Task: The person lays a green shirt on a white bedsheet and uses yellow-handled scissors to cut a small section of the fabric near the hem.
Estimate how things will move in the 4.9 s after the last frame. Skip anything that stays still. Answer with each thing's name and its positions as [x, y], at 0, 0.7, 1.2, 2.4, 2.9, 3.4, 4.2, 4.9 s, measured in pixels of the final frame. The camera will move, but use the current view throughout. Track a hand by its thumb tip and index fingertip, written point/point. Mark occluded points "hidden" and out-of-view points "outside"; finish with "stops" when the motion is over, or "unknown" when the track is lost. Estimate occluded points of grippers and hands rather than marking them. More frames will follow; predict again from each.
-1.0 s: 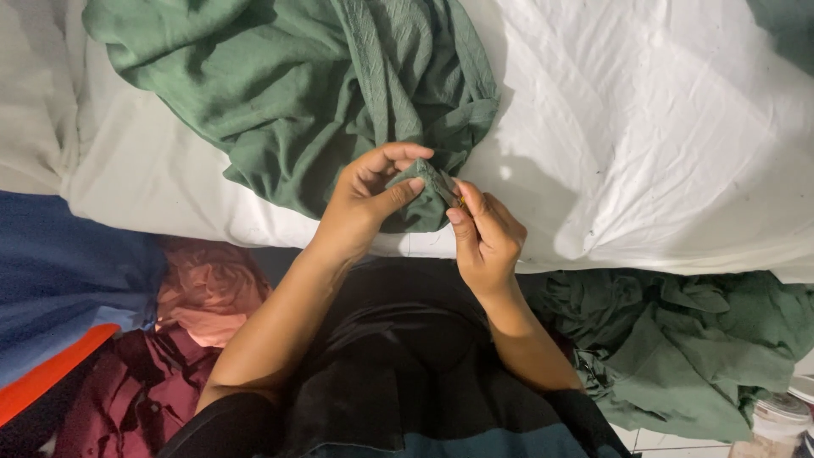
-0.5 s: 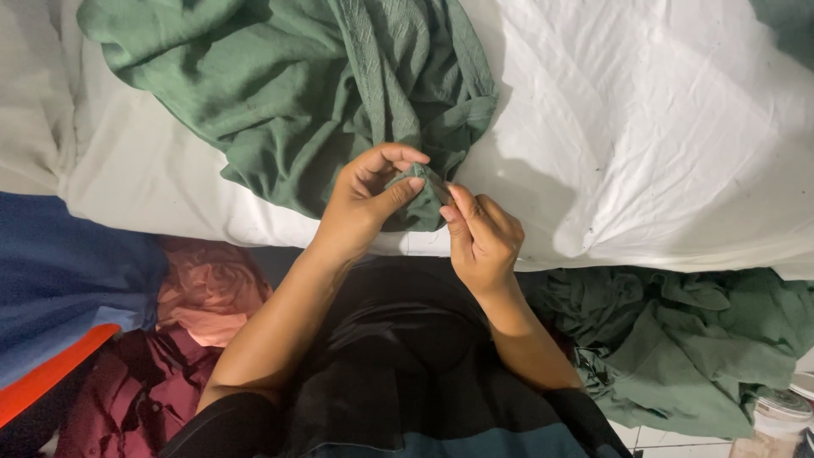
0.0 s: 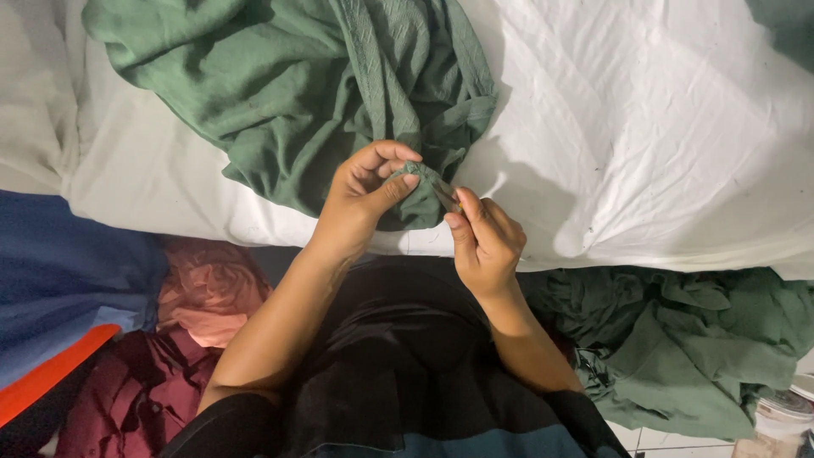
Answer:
left hand: [416, 176]/[416, 154] [423, 184]/[421, 161] [428, 181]/[424, 163] [426, 185]/[418, 174] [424, 184]/[417, 173] [421, 184]/[415, 171] [424, 185]/[421, 163] [423, 190]/[418, 157]

